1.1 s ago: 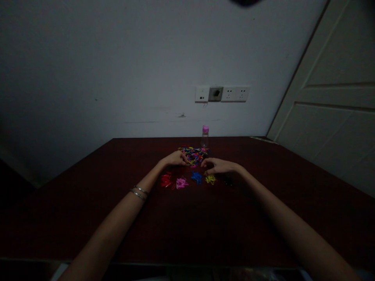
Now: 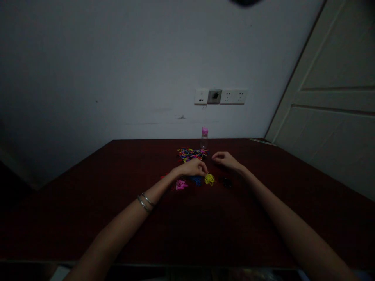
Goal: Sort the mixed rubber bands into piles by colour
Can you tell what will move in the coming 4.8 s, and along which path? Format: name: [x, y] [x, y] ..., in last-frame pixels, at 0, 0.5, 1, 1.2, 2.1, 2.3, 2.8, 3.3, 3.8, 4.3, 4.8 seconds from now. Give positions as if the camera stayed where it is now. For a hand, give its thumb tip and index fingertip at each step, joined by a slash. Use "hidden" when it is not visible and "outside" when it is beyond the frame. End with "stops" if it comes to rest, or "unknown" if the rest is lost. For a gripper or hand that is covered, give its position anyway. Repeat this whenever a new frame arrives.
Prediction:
pink rubber band: hidden hidden hidden hidden [193, 167] [192, 168] [193, 167] [183, 176] stops
blue rubber band: hidden hidden hidden hidden hidden hidden hidden hidden [201, 163] [207, 158] [199, 173]
left hand: [205, 175]/[206, 174] [175, 153]/[174, 154] [173, 154]/[173, 154] [174, 154]/[173, 154] [190, 166]/[190, 167] [191, 170]/[192, 170] [189, 168]/[190, 169] [179, 174]/[180, 174] [182, 159]/[184, 160] [178, 162]/[178, 161] [177, 161]/[178, 162]
right hand: [213, 160]/[213, 160] [205, 166]/[203, 166] [198, 168]/[197, 169] [198, 167]/[197, 168] [200, 157]/[200, 160] [210, 155]/[210, 157] [211, 157]/[210, 159] [202, 164]/[205, 165] [203, 163]/[204, 164] [209, 158]/[209, 160] [201, 171]/[200, 172]

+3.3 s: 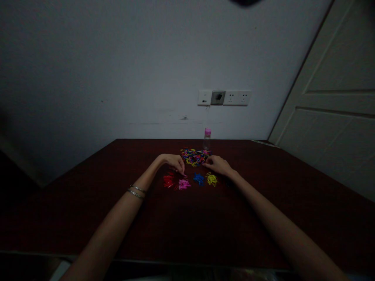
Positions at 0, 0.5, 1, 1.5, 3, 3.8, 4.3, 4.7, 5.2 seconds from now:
blue rubber band: hidden [203, 163] [209, 158] [201, 173] hidden hidden hidden hidden hidden
red rubber band: hidden hidden hidden [180, 161] [173, 183] hidden hidden hidden hidden
red rubber band: hidden hidden hidden hidden hidden [175, 155] [178, 175] [176, 184] hidden
pink rubber band: hidden hidden hidden hidden hidden hidden hidden [200, 161] [184, 177]
left hand: [182, 174]/[182, 174] [185, 158]/[186, 160] [180, 162]/[180, 161] [179, 161]/[181, 161] [174, 189]/[175, 188] [174, 154]/[175, 158] [177, 175]/[177, 175] [176, 186]/[176, 183] [174, 178]/[179, 173]
right hand: [204, 164]/[207, 165] [205, 164]/[206, 164] [211, 159]/[211, 160] [203, 171]/[203, 173] [208, 166]/[207, 167] [210, 164]/[207, 162] [212, 164]/[208, 164] [202, 164]/[199, 164] [191, 177]/[185, 177]

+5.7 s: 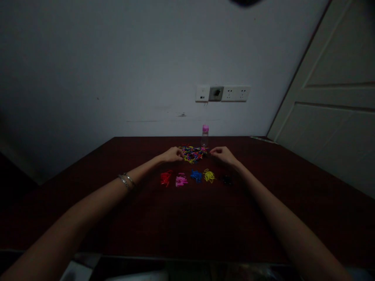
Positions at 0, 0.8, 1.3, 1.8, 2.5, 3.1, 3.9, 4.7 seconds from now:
yellow rubber band: [184, 158] [206, 170] [206, 171] hidden hidden hidden hidden hidden
yellow rubber band: hidden hidden hidden hidden hidden [183, 151] [184, 154] [206, 170]
left hand: [183, 160]/[184, 159] [202, 169]/[204, 170] [192, 147]/[191, 154] [173, 144]/[176, 151] [174, 147]/[175, 152] [182, 155]/[183, 155] [182, 157]/[184, 158] [202, 164]/[205, 164]

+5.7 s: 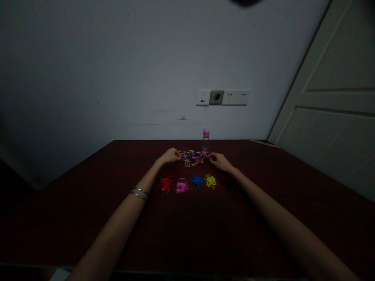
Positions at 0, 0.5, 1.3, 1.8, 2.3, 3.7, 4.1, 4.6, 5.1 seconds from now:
black rubber band: [208, 158] [222, 164] hidden hidden hidden hidden hidden hidden hidden
black rubber band: hidden hidden [182, 156] [227, 181] hidden hidden hidden hidden hidden
black rubber band: hidden hidden hidden hidden hidden [209, 158] [224, 172] hidden hidden
left hand: [179, 159]/[181, 160] [181, 164]/[179, 163] [182, 158]/[182, 159] [225, 180]/[225, 181] [189, 153]/[187, 158] [178, 152]/[178, 158] [178, 152]/[178, 157] [180, 156]/[177, 156] [178, 157]/[178, 157]
right hand: [212, 161]/[208, 159] [225, 164]/[221, 163] [229, 170]/[227, 171] [231, 167]/[228, 167] [229, 167]/[228, 167] [213, 160]/[209, 158] [228, 172]/[223, 172] [228, 171]/[226, 171] [229, 170]/[227, 170]

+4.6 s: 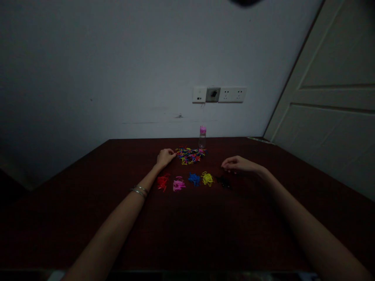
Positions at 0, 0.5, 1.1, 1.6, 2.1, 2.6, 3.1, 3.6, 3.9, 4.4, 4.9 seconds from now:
black rubber band: hidden [176, 155] [185, 149] [229, 184] hidden hidden hidden hidden hidden hidden hidden
black rubber band: hidden hidden hidden hidden hidden hidden hidden [204, 155] [213, 162] [227, 177] hidden
left hand: [176, 154]/[174, 154] [175, 155]/[175, 156] [185, 150]/[186, 150] [228, 182]/[232, 184] [204, 158]/[208, 156] [167, 154]/[169, 153] [167, 154]/[169, 153] [167, 154]/[170, 153] [170, 155]/[172, 154] [182, 165]/[181, 164] [180, 163]/[182, 164]
right hand: [225, 168]/[222, 169] [225, 167]/[224, 167] [225, 166]/[223, 168] [225, 167]/[223, 168] [226, 167]/[223, 168] [223, 167]/[221, 167] [208, 159]/[206, 156] [206, 158]/[203, 156] [216, 163]/[213, 161] [230, 177]/[227, 177] [228, 171]/[227, 173]

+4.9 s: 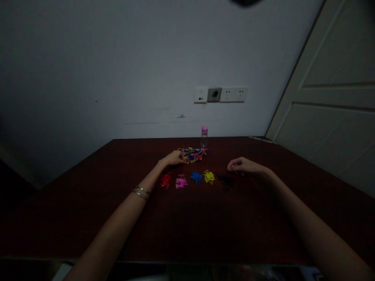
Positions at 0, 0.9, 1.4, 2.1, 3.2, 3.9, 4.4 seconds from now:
yellow rubber band: [185, 162] [204, 169] [206, 171] hidden hidden hidden hidden
blue rubber band: hidden hidden hidden hidden [213, 152] [199, 173] hidden
left hand: [183, 162]/[184, 163] [198, 168]/[200, 169] [204, 170]/[206, 169] [175, 151]/[175, 152] [176, 152]/[176, 153] [177, 156]/[177, 154] [177, 157]/[177, 157]
right hand: [230, 170]/[229, 172] [229, 169]/[229, 171] [230, 169]/[228, 171] [218, 156]/[216, 153] [216, 155]/[213, 150] [204, 173]/[199, 172] [215, 163]/[212, 162]

